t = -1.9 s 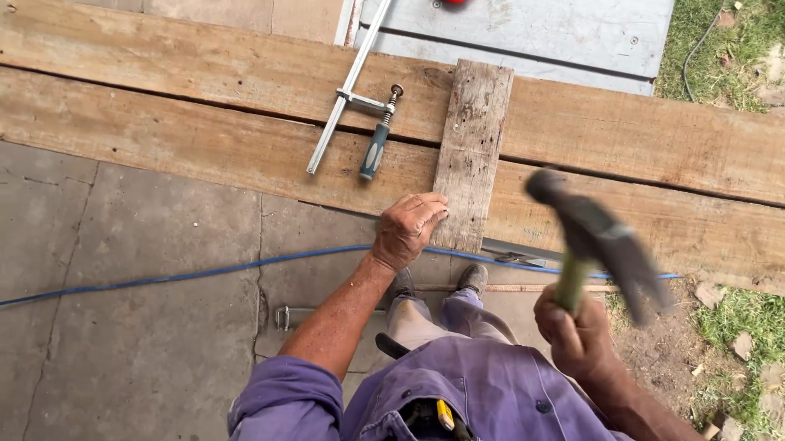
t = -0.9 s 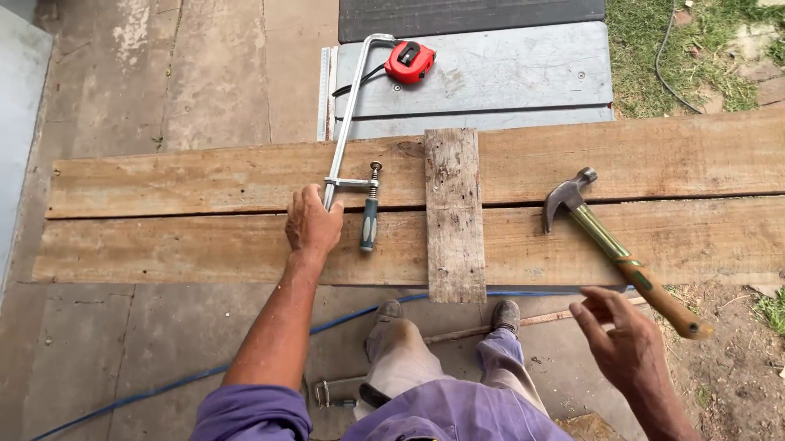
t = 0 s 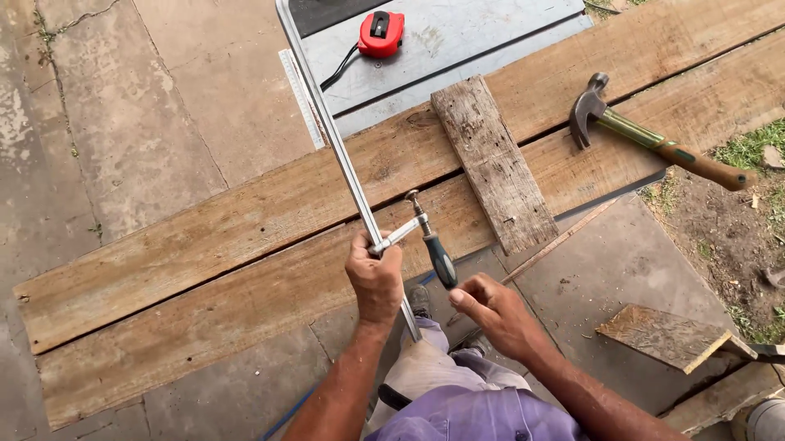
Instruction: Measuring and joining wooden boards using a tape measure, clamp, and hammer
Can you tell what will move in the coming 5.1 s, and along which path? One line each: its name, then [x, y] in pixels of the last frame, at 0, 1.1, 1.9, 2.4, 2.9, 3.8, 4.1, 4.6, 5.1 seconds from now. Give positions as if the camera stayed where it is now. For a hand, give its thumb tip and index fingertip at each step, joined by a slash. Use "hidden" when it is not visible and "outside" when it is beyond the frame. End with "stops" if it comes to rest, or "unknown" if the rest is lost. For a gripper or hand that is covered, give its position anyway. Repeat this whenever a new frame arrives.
metal bar clamp: [346, 165] [423, 259] [432, 231] [432, 229] [423, 219] [422, 234] [417, 227] [425, 229] [426, 227]
left hand: [394, 251]/[390, 238] [459, 325]/[456, 312] [456, 280]/[454, 276] [441, 273]/[467, 281] [443, 269]/[466, 285] [437, 285]/[465, 291] [435, 280]/[463, 285] [444, 279]/[466, 285] [446, 280]/[468, 285]
right hand: [452, 294]/[454, 298] [514, 321]/[497, 325] [510, 289]/[499, 298] [513, 286]/[496, 303] [505, 289]/[498, 291] [498, 303]/[501, 303] [498, 291]/[499, 300] [503, 298]/[505, 299] [517, 290]/[502, 303]

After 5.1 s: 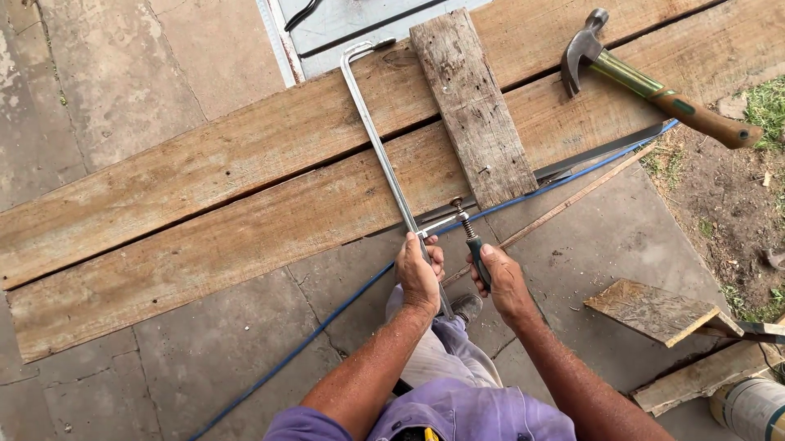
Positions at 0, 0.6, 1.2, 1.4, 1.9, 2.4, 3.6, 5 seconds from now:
metal bar clamp: [390, 175] [390, 174] [388, 173] [389, 173] [389, 176] [389, 173] [388, 176] [424, 164]
left hand: [411, 234]/[436, 240] [423, 230]/[434, 243] [410, 229]/[429, 242] [410, 227]/[435, 243] [375, 93]/[337, 71] [389, 96]/[359, 51] [401, 109]/[362, 59] [383, 203]/[331, 140]
right hand: [485, 246]/[469, 260] [464, 257]/[479, 256] [467, 252]/[474, 258] [470, 246]/[471, 260] [472, 249]/[474, 256] [476, 242]/[462, 265] [479, 240]/[458, 259] [457, 260]/[466, 260]

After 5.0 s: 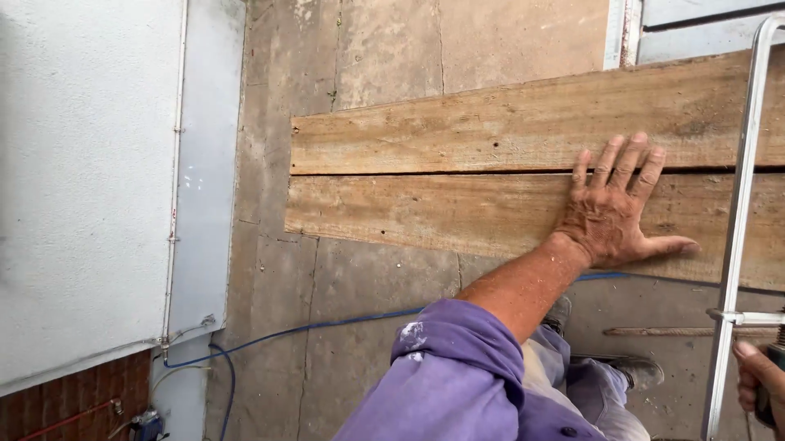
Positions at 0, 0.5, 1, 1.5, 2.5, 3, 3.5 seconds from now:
metal bar clamp: [740, 208] [692, 218] [688, 217] [679, 212] [693, 205] [680, 208] [681, 209]
left hand: [689, 250]/[659, 150] [699, 255]/[665, 146] [740, 242]/[679, 144] [744, 239]/[676, 143] [754, 231]/[693, 142] stops
right hand: [725, 349]/[730, 351] [729, 343]/[753, 384] [711, 347]/[741, 369] [701, 352]/[724, 366] [718, 358]/[757, 374] [721, 347]/[744, 365] [718, 350]/[732, 351]

